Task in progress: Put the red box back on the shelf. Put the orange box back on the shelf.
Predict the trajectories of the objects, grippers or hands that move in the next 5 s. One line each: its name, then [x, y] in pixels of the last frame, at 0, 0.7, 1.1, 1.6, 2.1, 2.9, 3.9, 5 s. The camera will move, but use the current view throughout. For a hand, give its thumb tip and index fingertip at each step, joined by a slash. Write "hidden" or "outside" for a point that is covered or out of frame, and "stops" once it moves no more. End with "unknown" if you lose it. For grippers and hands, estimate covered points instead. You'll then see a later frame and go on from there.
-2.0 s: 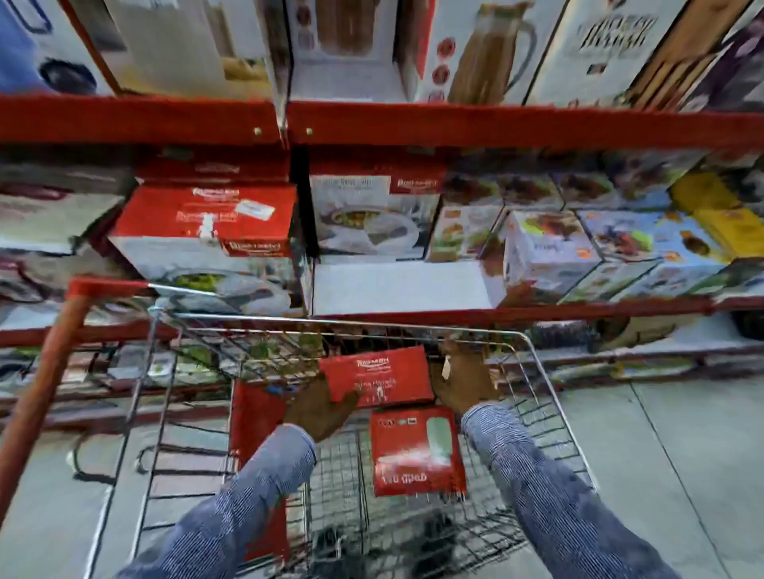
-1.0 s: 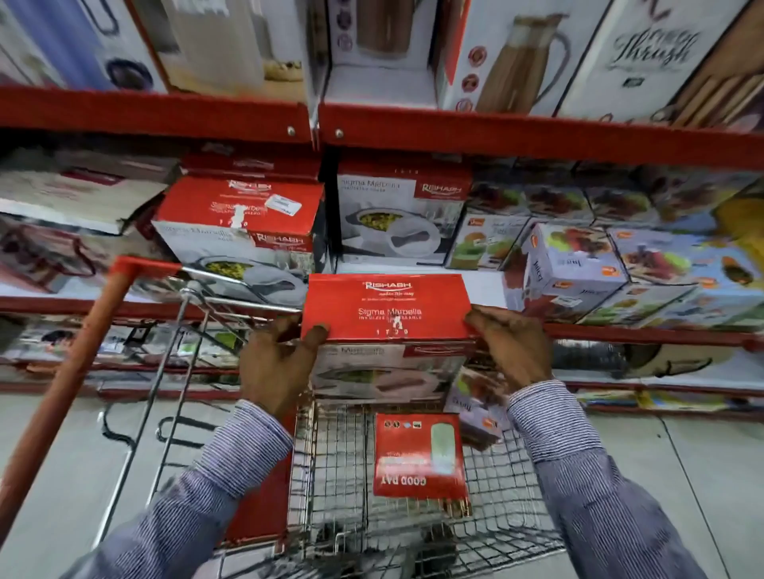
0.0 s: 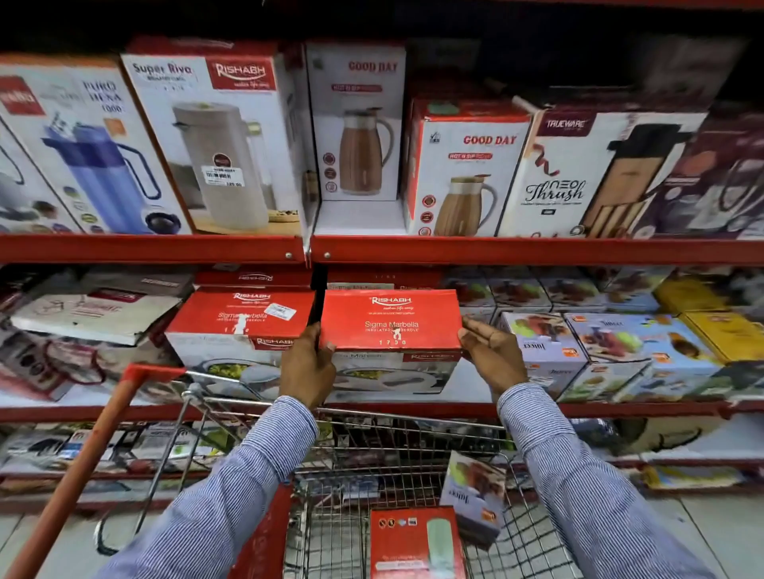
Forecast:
orange-topped Good Day flask box: [415, 544] [415, 544] [415, 544] [415, 541] [410, 419] [353, 125] [357, 139] [356, 168]
left hand: [328, 345]/[325, 327] [348, 342]/[323, 318] [399, 510]/[369, 495] [391, 533]/[381, 523] [364, 404]/[354, 378] [264, 69]/[270, 35] [300, 70]/[288, 45] [456, 387]/[437, 326]
right hand: [458, 336]/[461, 323] [444, 331]/[448, 313] [455, 492]/[459, 495] [453, 512]/[446, 535] [476, 365]/[463, 352] [455, 53]/[451, 39] [398, 60]/[414, 55] [502, 383]/[511, 335]

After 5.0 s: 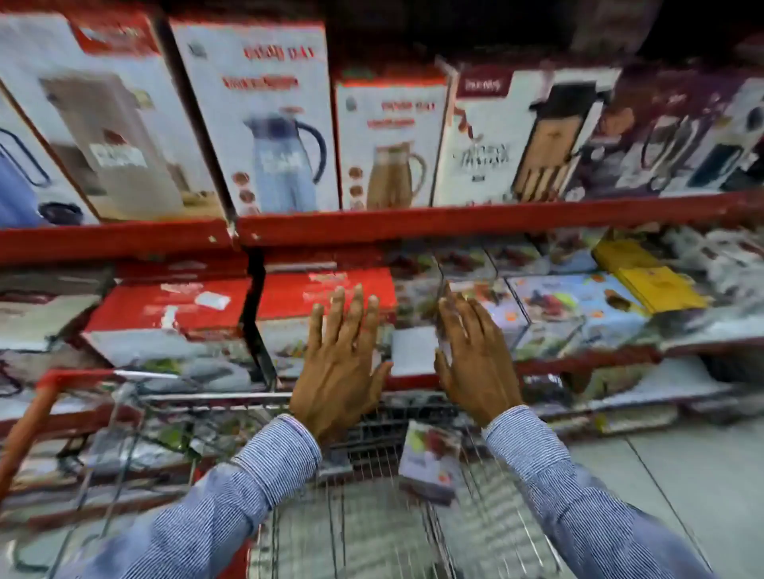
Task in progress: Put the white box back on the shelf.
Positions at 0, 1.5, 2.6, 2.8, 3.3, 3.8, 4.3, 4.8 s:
white juicer box: [430, 461] [455, 407] [438, 326] [437, 325] [434, 320] [430, 318] [430, 319] [424, 319]
left hand: [390, 361]/[370, 301] [426, 407]/[425, 411] [417, 354]/[409, 325] [413, 351]/[407, 326] [413, 337]/[409, 320] [411, 332]/[407, 315] [408, 330]/[405, 317] [344, 347]/[342, 338]
right hand: [439, 352]/[446, 303] [482, 386]/[479, 380] [472, 334]/[468, 314] [467, 332]/[463, 316] [449, 318]/[467, 314] [443, 339]/[441, 283] [442, 339]/[441, 283] [410, 328]/[419, 287]

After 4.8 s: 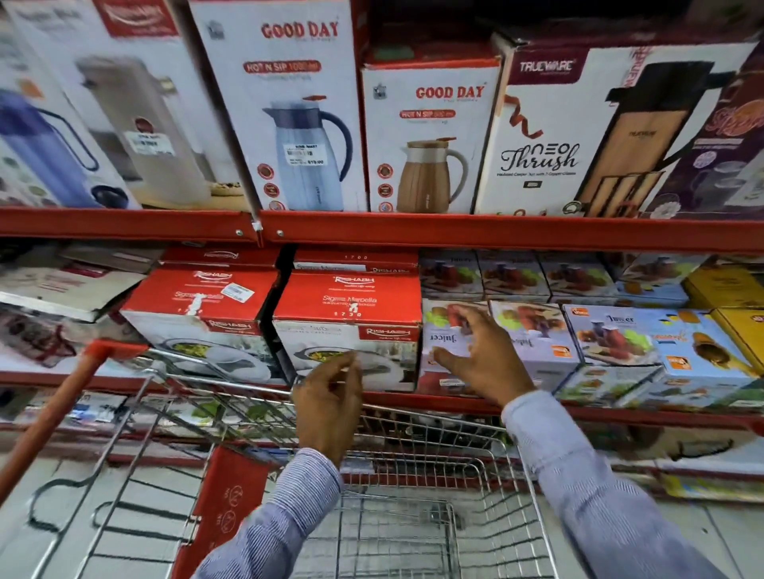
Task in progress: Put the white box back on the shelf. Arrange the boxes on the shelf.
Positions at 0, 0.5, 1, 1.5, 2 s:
red Rishabh casserole box: [349, 328] [347, 331] [342, 334] [330, 337] [330, 337]
left hand: [355, 362]/[355, 351] [304, 352]/[283, 332] [296, 354]/[272, 329] [256, 190]/[235, 165] [265, 195]/[247, 165]
right hand: [431, 351]/[450, 305] [394, 362]/[413, 328] [393, 365]/[415, 331] [343, 201]/[366, 176] [341, 204]/[359, 177]

